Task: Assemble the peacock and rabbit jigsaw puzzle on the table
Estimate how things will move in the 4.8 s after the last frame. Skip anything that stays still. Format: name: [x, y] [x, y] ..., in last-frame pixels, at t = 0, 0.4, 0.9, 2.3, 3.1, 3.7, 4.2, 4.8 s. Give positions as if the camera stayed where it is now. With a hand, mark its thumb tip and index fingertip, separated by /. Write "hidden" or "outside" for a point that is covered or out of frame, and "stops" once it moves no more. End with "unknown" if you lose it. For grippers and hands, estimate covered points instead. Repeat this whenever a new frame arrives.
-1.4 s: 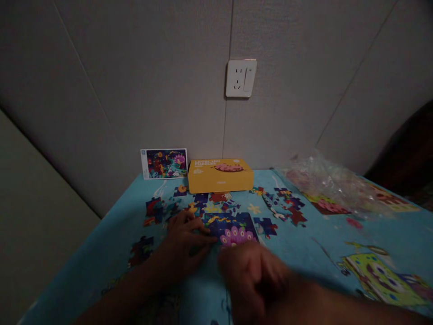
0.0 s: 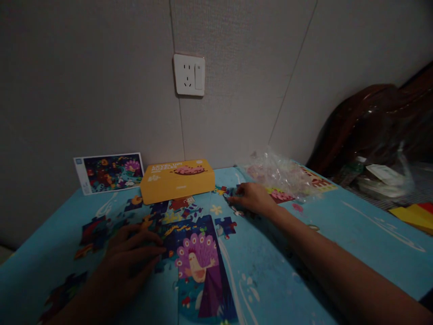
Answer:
dark blue patterned puzzle piece: [232, 192] [234, 181] [229, 191] stops
left hand: [158, 258]/[165, 253] [157, 255]/[164, 252] [153, 250]/[160, 251] [160, 277]/[154, 271] [161, 275]/[154, 270] [157, 274]/[154, 271] [155, 266]/[153, 272] [147, 242]/[146, 250]
right hand: [228, 199]/[238, 200] [238, 181]/[240, 186] [233, 193]/[238, 195] [217, 232]/[216, 237] stops

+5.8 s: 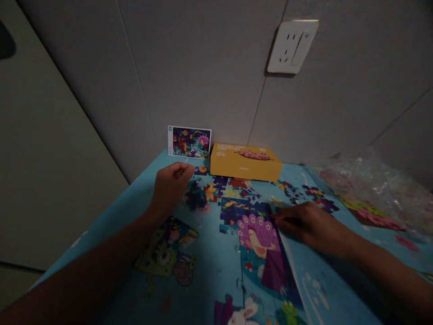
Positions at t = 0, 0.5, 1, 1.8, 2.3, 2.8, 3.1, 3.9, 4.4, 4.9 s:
dark blue puzzle piece with green leaves: [195, 199] [195, 199] [199, 198] [243, 234] [247, 231] [242, 244] [252, 234] [215, 214] [216, 218] [213, 209]
left hand: [195, 171]/[194, 176] [202, 191]/[200, 187] [203, 199]/[197, 194] [240, 238]/[242, 220] [236, 230]/[241, 221] [239, 227]/[238, 227] [243, 247]/[240, 239] [220, 218]/[223, 208] [221, 234]/[217, 214] [212, 217]/[217, 206]
right hand: [279, 225]/[278, 233] [278, 226]/[279, 233] [280, 226]/[278, 233] [261, 266]/[245, 229] [256, 253]/[243, 217] [252, 265]/[240, 231] [253, 260]/[256, 235] [256, 242]/[263, 251] [257, 241]/[258, 251] [258, 241]/[258, 250]

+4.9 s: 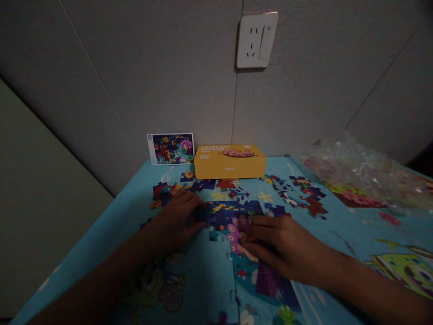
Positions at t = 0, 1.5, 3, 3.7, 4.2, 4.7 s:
dark blue puzzle piece with green leaves: [200, 215] [196, 212] [199, 210] [201, 209] [200, 208] [204, 205]
left hand: [200, 223]/[204, 210] [198, 218]/[202, 204] [196, 216]/[198, 202] [200, 215]/[206, 210] [206, 228]/[212, 229] [213, 250]/[223, 251]
right hand: [247, 243]/[249, 251] [247, 243]/[248, 250] [247, 246]/[237, 244] [247, 246]/[238, 243] [249, 244]/[250, 249] [247, 253]/[253, 259]

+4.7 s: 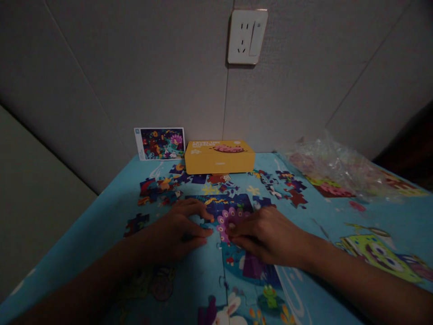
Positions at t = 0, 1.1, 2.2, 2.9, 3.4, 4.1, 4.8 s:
light blue puzzle piece with white rabbit ears: [275, 191] [275, 191] [275, 191] [275, 191] [273, 192] [274, 189] [214, 235]
left hand: [204, 239]/[213, 240] [203, 239]/[215, 239] [204, 236]/[213, 238] [199, 234]/[209, 239] [202, 232]/[210, 238] [201, 231]/[210, 237] [198, 237]/[223, 221]
right hand: [235, 240]/[241, 245] [236, 240]/[237, 245] [241, 244]/[236, 246] [280, 175]/[286, 180] [272, 193]/[277, 186] [277, 182]/[275, 180] [226, 225]/[229, 232]

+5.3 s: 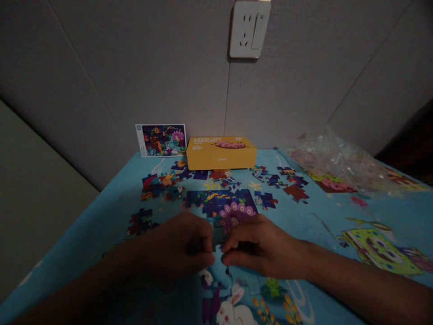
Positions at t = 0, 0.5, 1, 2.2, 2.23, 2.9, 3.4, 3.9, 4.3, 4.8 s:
blue and purple puzzle piece: [265, 200] [265, 200] [265, 200] [265, 200] [265, 200] [265, 200] [265, 200] [265, 200] [267, 198] [227, 212]
left hand: [214, 263]/[204, 264] [217, 299]/[212, 252] [226, 295]/[253, 239] [218, 301]/[221, 256] [218, 302]/[222, 256] [218, 300]/[221, 258] [217, 291]/[221, 258] [221, 289]/[220, 257] [223, 288]/[219, 255] [220, 292]/[237, 222]
right hand: [225, 267]/[224, 263] [229, 265]/[225, 265] [235, 308]/[217, 260] [246, 267]/[228, 280] [247, 268]/[228, 281] [259, 283]/[228, 299] [253, 264]/[232, 272] [256, 232]/[252, 242] [267, 206]/[271, 201] [239, 210]/[238, 211]

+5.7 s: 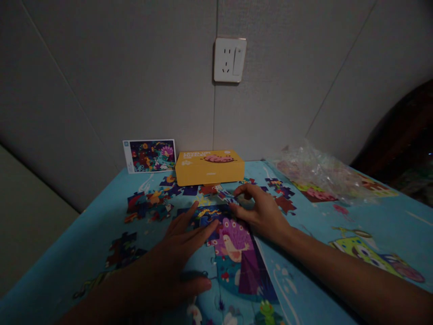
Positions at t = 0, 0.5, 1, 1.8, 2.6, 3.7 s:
blue puzzle piece with pale leaf pattern: [225, 196] [206, 229] [205, 228] [204, 226] [203, 222] [206, 231]
dark blue patterned puzzle piece: [262, 192] [262, 192] [262, 192] [250, 193] [248, 195] [230, 207]
left hand: [205, 284]/[216, 221] [205, 275]/[208, 212] [204, 278]/[211, 216] [204, 279]/[207, 212] [199, 244]/[214, 218] [203, 250]/[211, 214]
right hand: [233, 204]/[235, 196] [221, 241]/[211, 229] [223, 239]/[209, 229] [241, 195]/[245, 190] [246, 199]/[239, 189] [239, 211]/[226, 200]

